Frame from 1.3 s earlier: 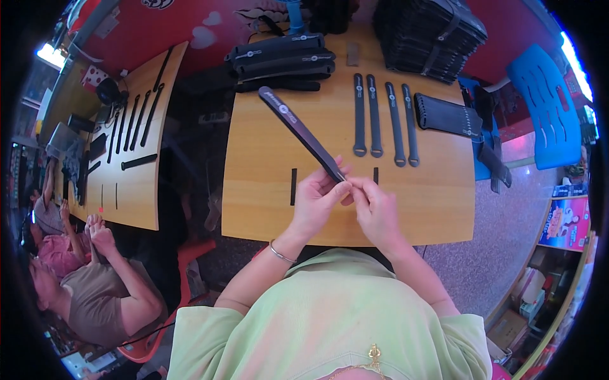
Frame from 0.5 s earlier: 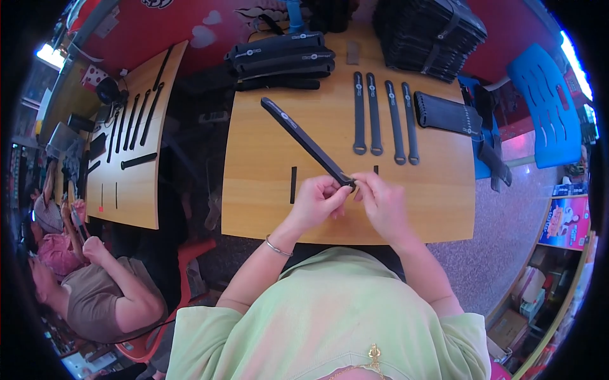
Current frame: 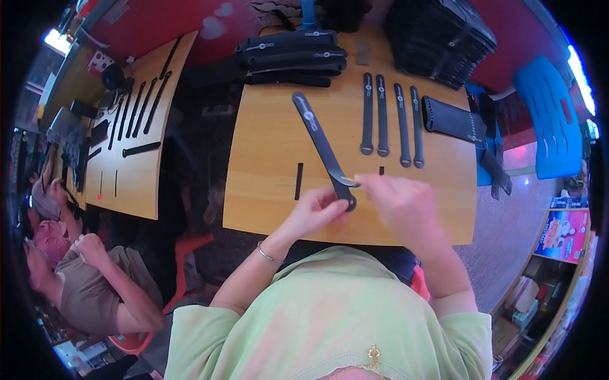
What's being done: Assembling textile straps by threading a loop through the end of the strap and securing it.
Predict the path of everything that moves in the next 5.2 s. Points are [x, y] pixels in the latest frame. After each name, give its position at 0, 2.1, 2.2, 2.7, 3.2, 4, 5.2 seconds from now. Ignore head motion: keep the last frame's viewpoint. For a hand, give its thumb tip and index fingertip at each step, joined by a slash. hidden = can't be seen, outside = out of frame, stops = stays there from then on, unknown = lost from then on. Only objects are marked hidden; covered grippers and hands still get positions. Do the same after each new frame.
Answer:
stack of dark gray straps: [325, 154] [309, 178] [307, 177] [312, 171] [317, 161] [293, 146] [309, 232]
dark gray strap with logo: [322, 144] [388, 67] [379, 66] [349, 100] stops
thin wooden pick: [350, 180] [426, 44] [408, 48] [345, 121] [349, 145] [356, 197] [346, 190]
left hand: [348, 200]/[350, 200] [301, 189]/[323, 195] [299, 189]/[322, 192] [307, 180]/[330, 175] [320, 174]/[340, 160] [343, 180]/[338, 160] [342, 185]/[336, 175]
right hand: [377, 191]/[368, 178] [416, 50]/[417, 41] [404, 55]/[404, 45] [365, 122]/[354, 115] [372, 170]/[363, 159] [374, 206]/[366, 191] [353, 195]/[344, 192]

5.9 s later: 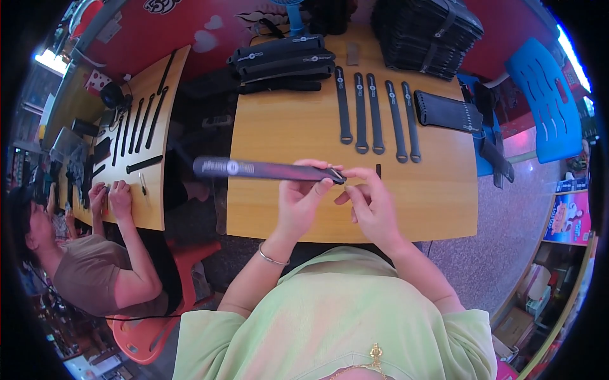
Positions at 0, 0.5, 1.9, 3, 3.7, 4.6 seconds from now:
stack of dark gray straps: [271, 171] [278, 139] [343, 169] [362, 171] [339, 202] [330, 213]
dark gray strap with logo: hidden hidden [346, 172] [366, 171] [432, 125] [280, 145]
thin wooden pick: [342, 180] [336, 176] hidden [375, 170] [490, 76] [265, 170]
left hand: [332, 179]/[325, 163] [335, 175]/[323, 166] [347, 223]/[345, 226] [357, 197]/[369, 192] [315, 225]/[329, 232] [316, 222]/[327, 226]
right hand: [352, 185]/[349, 173] [343, 183]/[340, 173] [392, 167]/[384, 155] [361, 186]/[362, 181] [474, 82]/[468, 80] [280, 172]/[282, 165]

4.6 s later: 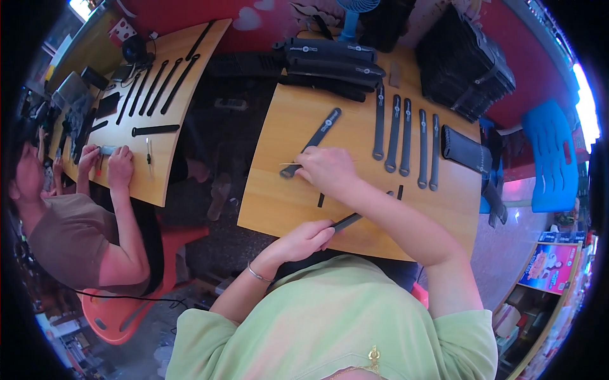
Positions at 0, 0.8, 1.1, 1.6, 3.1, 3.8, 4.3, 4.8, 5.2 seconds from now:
stack of dark gray straps: [348, 220] [350, 224] [341, 165] [343, 153] [317, 222] [315, 171] [332, 137] [348, 124] [348, 127]
dark gray strap with logo: [312, 142] [284, 124] stops
thin wooden pick: [290, 164] [276, 145] [379, 182] [390, 207] [372, 201] [376, 187] [374, 186] [380, 192] [378, 189]
left hand: [334, 227]/[342, 232] [338, 228]/[346, 232] [343, 188]/[361, 186] [368, 182]/[374, 167] [378, 196]/[372, 185] [373, 191]/[369, 175] [370, 175]/[363, 162] [376, 188]/[371, 176] [373, 187]/[369, 176]
right hand: [306, 170]/[309, 163] [292, 152]/[287, 144] [377, 189]/[365, 175] [402, 217]/[398, 200] [380, 204]/[373, 204] [379, 196]/[384, 184] [382, 195]/[384, 186] [380, 195]/[378, 185] [381, 195]/[378, 185]

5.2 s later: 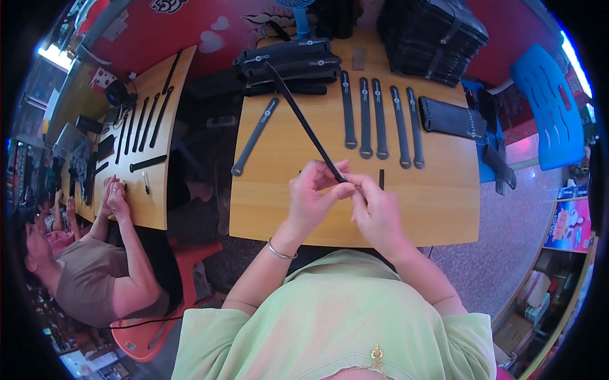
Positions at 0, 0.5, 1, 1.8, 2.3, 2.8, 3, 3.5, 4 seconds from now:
stack of dark gray straps: [306, 125] [332, 130] [308, 131] [353, 177] [309, 157] [340, 171] [341, 172] [350, 180] [335, 198]
dark gray strap with logo: hidden hidden hidden [355, 180] [308, 152] [340, 171] [340, 172] [367, 163] [415, 120]
thin wooden pick: [350, 181] [348, 178] [346, 175] [342, 191] [339, 202] [346, 197] hidden hidden hidden
left hand: [345, 180]/[339, 169] [352, 183]/[339, 175] [351, 183]/[349, 174] [351, 214]/[347, 215] [325, 177]/[331, 163] [343, 191]/[350, 188] [345, 195]/[354, 189] [343, 211]/[357, 205] [313, 232]/[329, 227]
right hand: [354, 187]/[350, 177] [358, 187]/[351, 181] [358, 185]/[353, 179] [382, 170]/[378, 159] [363, 207]/[354, 194] [349, 199]/[345, 183] [351, 196]/[347, 188] [393, 133]/[391, 134] [449, 84]/[447, 88]

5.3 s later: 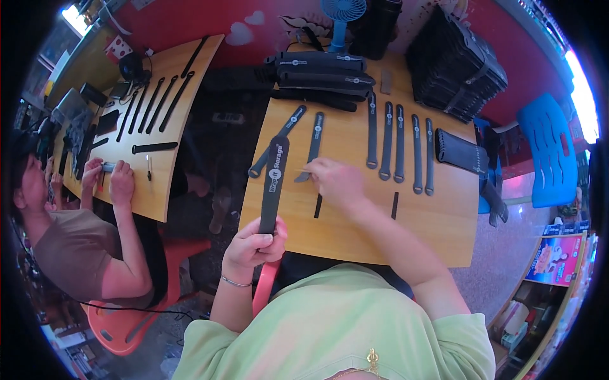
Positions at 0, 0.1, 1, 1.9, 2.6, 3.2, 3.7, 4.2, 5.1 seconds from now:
stack of dark gray straps: [272, 190] [270, 190] [343, 193] [318, 165] [302, 180] [295, 196] [294, 191] [296, 206] [300, 213]
thin wooden pick: [304, 171] [299, 176] hidden [376, 217] [368, 212] [369, 211] [369, 206] [369, 206] [358, 199]
left hand: [268, 235]/[283, 230] [268, 233]/[282, 227] [328, 204]/[352, 206] [353, 198]/[355, 185] [357, 200]/[351, 184] [356, 201]/[348, 183] [354, 198]/[347, 181] [358, 204]/[351, 185] [349, 190]/[342, 181]
right hand: [317, 172]/[311, 164] [311, 176]/[306, 166] [358, 179]/[352, 169] [390, 223]/[389, 204] [378, 222]/[376, 202] [378, 212]/[379, 195] [381, 213]/[380, 205] [381, 214]/[381, 207] [367, 205]/[368, 200]

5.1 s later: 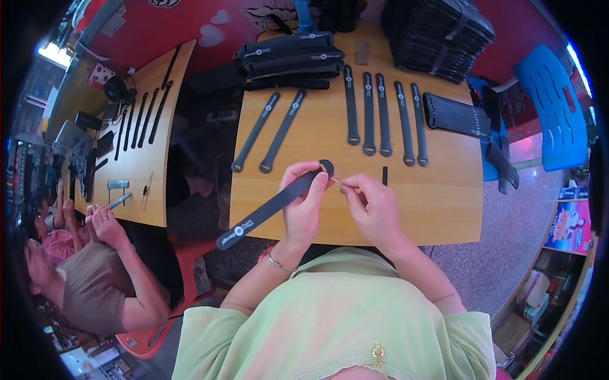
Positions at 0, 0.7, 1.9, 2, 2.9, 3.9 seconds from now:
stack of dark gray straps: [277, 203] [287, 214] [292, 218] [291, 217] [274, 175] [353, 105]
left hand: [326, 174]/[316, 164] [333, 177]/[321, 170] [325, 170]/[336, 180] [326, 170]/[334, 184] [322, 163]/[328, 191] [362, 213]/[353, 193]
right hand: [348, 187]/[348, 182] [340, 183]/[342, 177] [347, 179]/[345, 161] [350, 178]/[345, 163] [352, 182]/[343, 170] [380, 161]/[376, 151]

